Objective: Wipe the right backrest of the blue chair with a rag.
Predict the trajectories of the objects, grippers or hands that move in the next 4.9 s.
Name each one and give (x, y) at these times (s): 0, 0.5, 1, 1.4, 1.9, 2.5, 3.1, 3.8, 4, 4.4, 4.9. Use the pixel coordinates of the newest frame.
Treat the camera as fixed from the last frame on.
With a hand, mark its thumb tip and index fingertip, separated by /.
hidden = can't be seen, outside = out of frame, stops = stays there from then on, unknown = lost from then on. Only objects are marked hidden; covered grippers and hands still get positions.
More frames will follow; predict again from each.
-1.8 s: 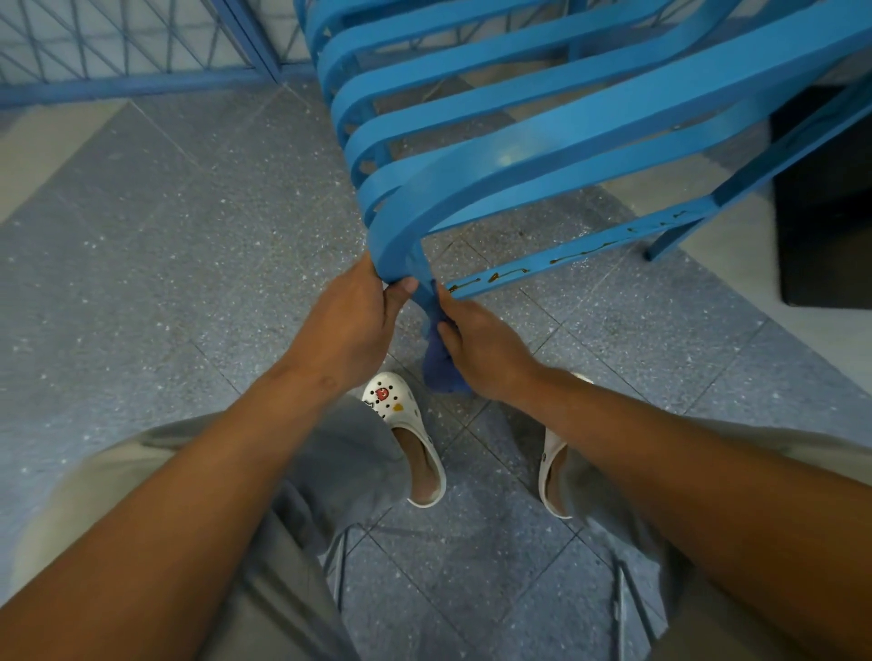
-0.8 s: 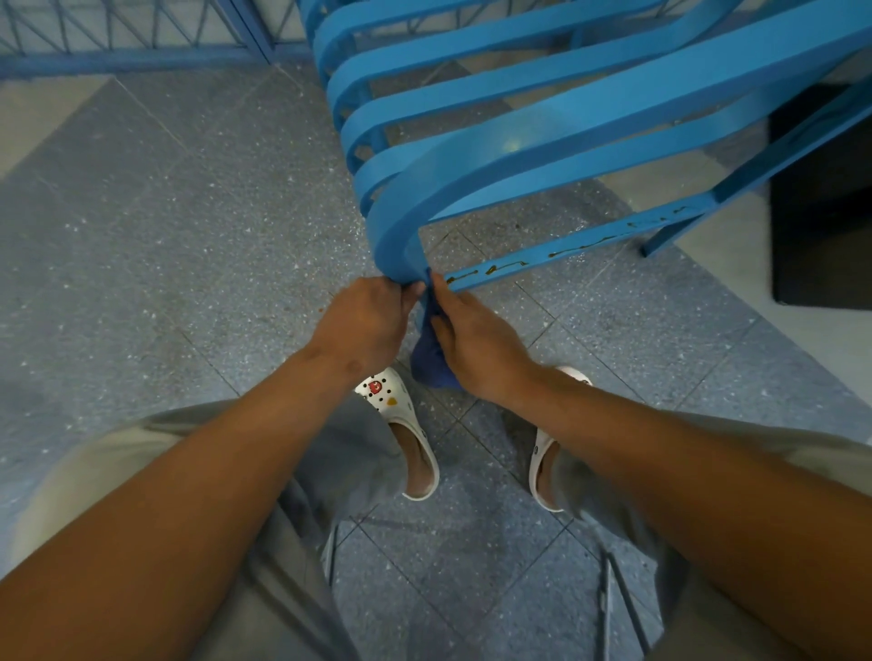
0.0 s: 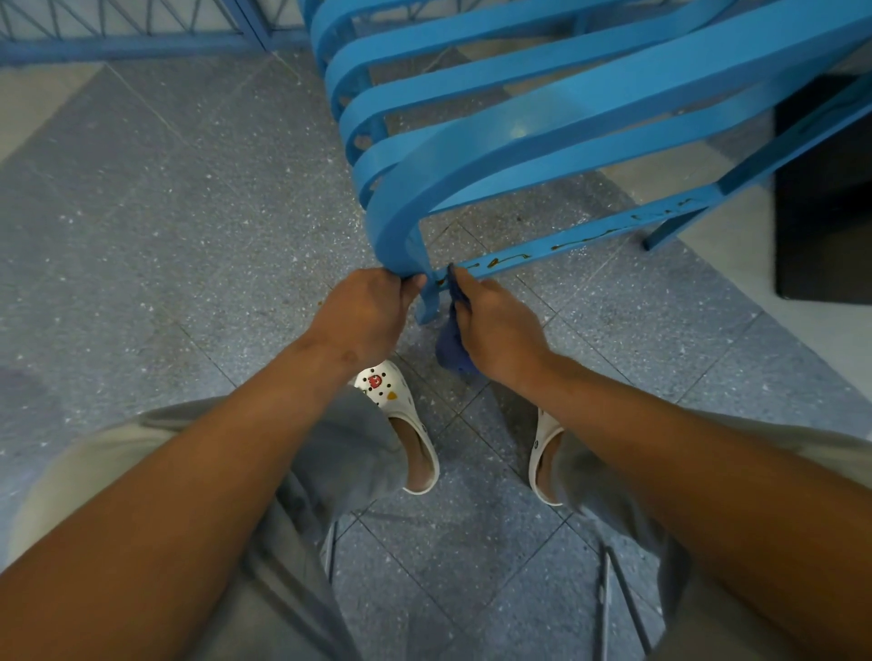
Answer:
dark blue rag: (452, 341) (465, 363) (470, 350) (464, 351) (472, 345) (476, 331) (450, 322) (477, 306) (460, 325) (456, 316) (469, 312)
blue slatted metal chair: (538, 102) (536, 103) (538, 99) (540, 98) (540, 97) (543, 93) (534, 85) stops
left hand: (420, 267)/(404, 292) (418, 268)/(404, 294) (419, 268)/(406, 296) (418, 270)/(405, 300) (422, 274)/(401, 308) (414, 272)/(369, 253) (425, 215)/(408, 153) (431, 216)/(414, 155) (431, 219)/(411, 157) (432, 217)/(416, 160) (434, 217)/(419, 157)
right hand: (458, 295)/(453, 261) (464, 341)/(452, 279) (476, 326)/(461, 261) (472, 326)/(453, 264) (479, 323)/(458, 262) (465, 294)/(472, 289) (445, 274)/(442, 269) (476, 260)/(474, 265) (450, 278)/(451, 289) (456, 270)/(457, 283) (478, 266)/(476, 274)

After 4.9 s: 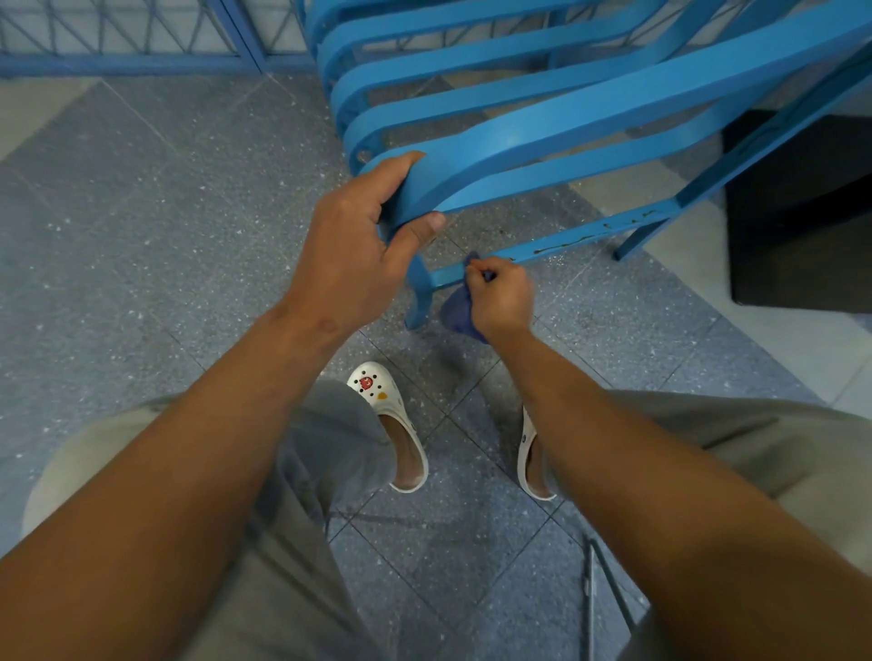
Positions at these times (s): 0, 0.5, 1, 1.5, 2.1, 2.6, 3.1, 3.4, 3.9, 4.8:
dark blue rag: (461, 309) (476, 302) (473, 304) (480, 300) (515, 298) (608, 277) (610, 323) (605, 314) (567, 286) (531, 264)
blue slatted metal chair: (522, 104) (520, 103) (521, 100) (517, 100) (518, 96) (576, 83) stops
left hand: (440, 210)/(427, 161) (441, 210)/(428, 168) (440, 208)/(430, 168) (440, 210)/(430, 169) (443, 213)/(430, 173) (447, 174)/(413, 111) (577, 290)/(571, 214) (607, 305)/(605, 241) (562, 280)/(565, 254) (517, 246)/(515, 250)
right hand: (469, 267)/(467, 274) (489, 259)/(485, 268) (493, 259)/(488, 264) (504, 254)/(498, 259) (529, 253)/(528, 262) (613, 218)/(607, 222) (625, 297)/(620, 265) (606, 291)/(589, 273) (578, 243)/(580, 253) (582, 284)/(590, 267)

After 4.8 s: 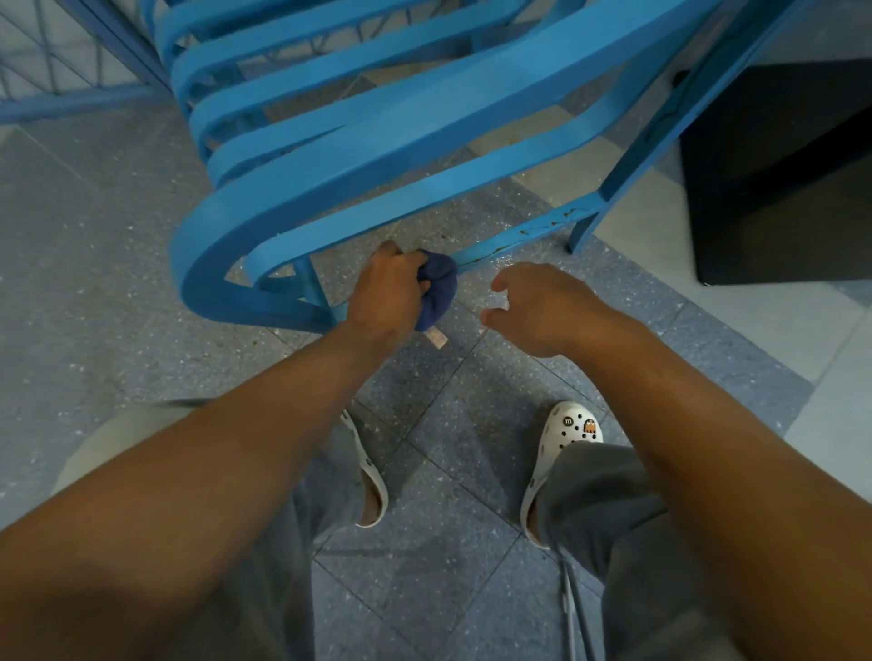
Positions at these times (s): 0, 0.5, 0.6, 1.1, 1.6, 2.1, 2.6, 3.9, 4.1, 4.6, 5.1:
dark blue rag: (435, 288) (423, 294) (430, 291) (434, 319) (465, 283) (489, 261) (481, 265) (473, 265) (463, 262) (468, 260) (449, 297)
left hand: (417, 270)/(413, 276) (404, 292)/(404, 286) (414, 285)/(415, 278) (427, 307)/(441, 296) (398, 292)/(400, 263) (399, 290)/(404, 272) (400, 289)/(403, 273) (395, 290)/(399, 273) (395, 289)/(401, 272) (392, 292)/(401, 274) (401, 307)/(401, 277)
right hand: (482, 310)/(497, 285) (479, 309)/(487, 275) (479, 310)/(489, 287) (445, 285)/(432, 299) (466, 273)/(470, 268) (484, 245)/(488, 245) (480, 247)/(480, 249) (476, 255)/(472, 254) (467, 252)/(464, 256) (472, 252)/(467, 256) (454, 274)/(448, 273)

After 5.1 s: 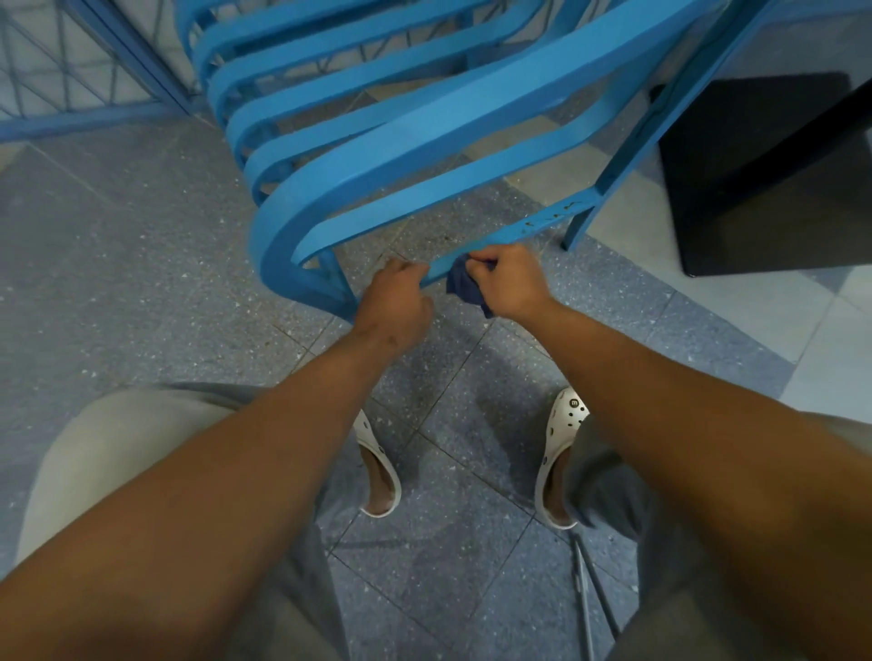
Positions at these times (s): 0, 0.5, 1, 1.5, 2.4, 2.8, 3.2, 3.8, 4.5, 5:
dark blue rag: (466, 282) (468, 185) (488, 177) (452, 191) (511, 291) (452, 281) (440, 273) (448, 276) (451, 288) (429, 290)
left hand: (424, 291)/(421, 264) (410, 296)/(380, 223) (404, 296)/(377, 217) (397, 301)/(376, 219) (419, 316)/(423, 263) (407, 303)/(406, 238) (409, 311)/(406, 246) (405, 321)/(398, 252) (431, 301)/(415, 263) (419, 299)/(413, 269)
right hand: (471, 260)/(464, 261) (461, 206)/(476, 164) (499, 179)/(490, 167) (457, 189)/(446, 193) (524, 286)/(523, 284) (451, 271)/(453, 261) (439, 264)/(434, 264) (446, 261)/(443, 260) (464, 282)/(467, 257) (453, 299)/(448, 269)

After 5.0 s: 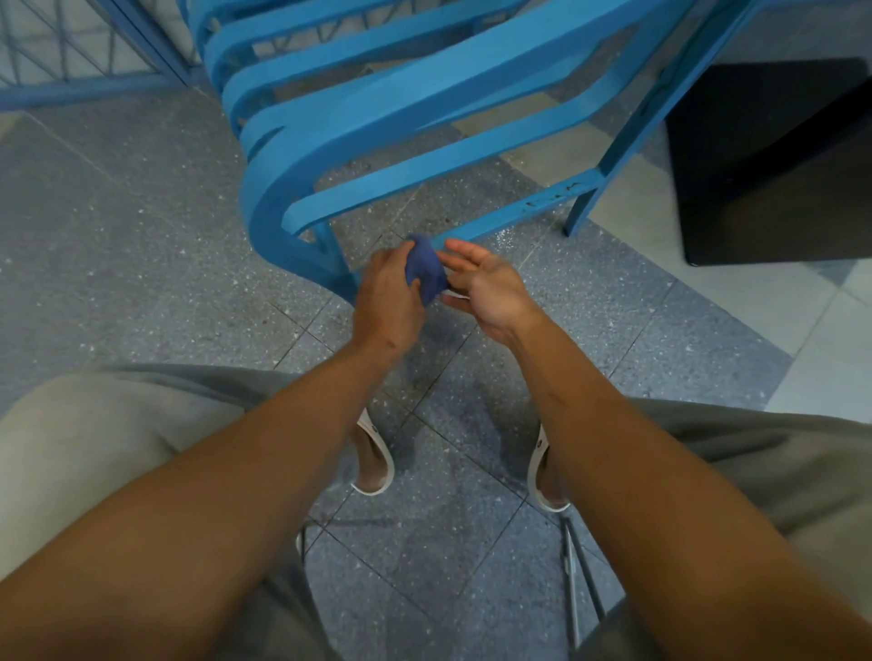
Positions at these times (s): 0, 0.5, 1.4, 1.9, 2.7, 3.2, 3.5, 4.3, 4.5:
dark blue rag: (425, 268) (474, 237) (515, 233) (524, 263) (516, 237) (537, 234) (517, 252) (522, 240) (502, 253)
left hand: (414, 277)/(409, 247) (454, 241)/(455, 236) (507, 245)/(500, 235) (523, 284)/(537, 268) (463, 237)/(464, 214) (461, 238)/(461, 218) (459, 247)/(463, 219) stops
right hand: (448, 278)/(445, 248) (499, 276)/(497, 259) (537, 230)/(518, 229) (528, 240)/(522, 229) (525, 201)/(526, 223) (551, 198)/(543, 215) (518, 211)/(512, 239) (532, 201)/(522, 224) (500, 213)/(497, 239)

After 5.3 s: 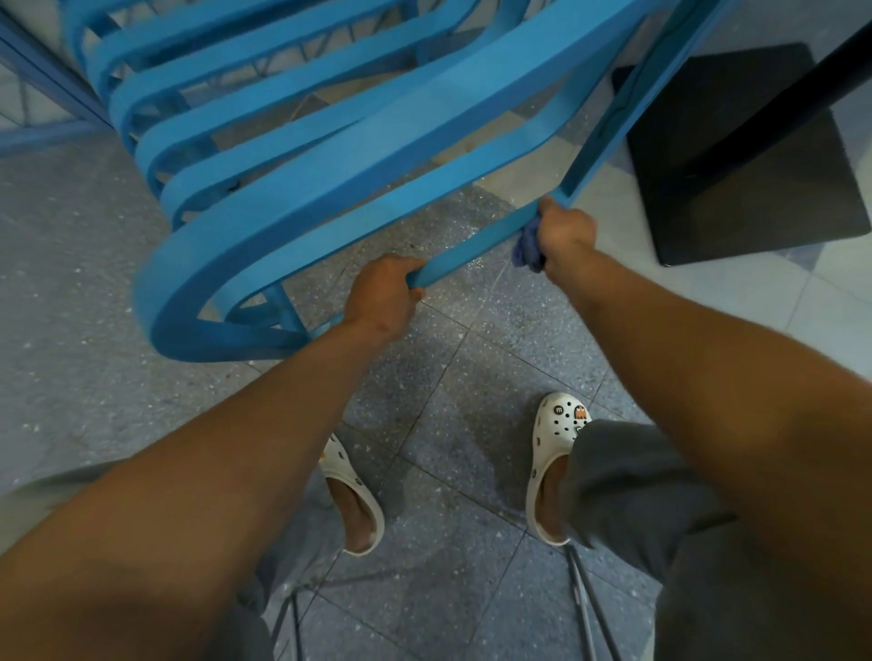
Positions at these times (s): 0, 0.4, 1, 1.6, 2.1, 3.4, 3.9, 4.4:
dark blue rag: (530, 245) (546, 242) (466, 296) (458, 308) (464, 327) (645, 258) (815, 120) (810, 154)
blue slatted metal chair: (391, 123) (394, 129) (388, 123) (390, 105) (392, 112) (450, 38) (448, 24) (424, 16)
left hand: (419, 289)/(419, 259) (420, 287)/(419, 262) (380, 302)/(399, 282) (371, 315)/(385, 281) (360, 325)/(371, 285) (539, 242)/(554, 198) (616, 44)/outside (545, 83)/outside
right hand: (544, 200)/(535, 222) (565, 187)/(556, 207) (470, 241)/(466, 263) (456, 254)/(452, 286) (451, 280)/(450, 301) (622, 279)/(625, 220) (800, 133)/(845, 39) (801, 147)/(819, 87)

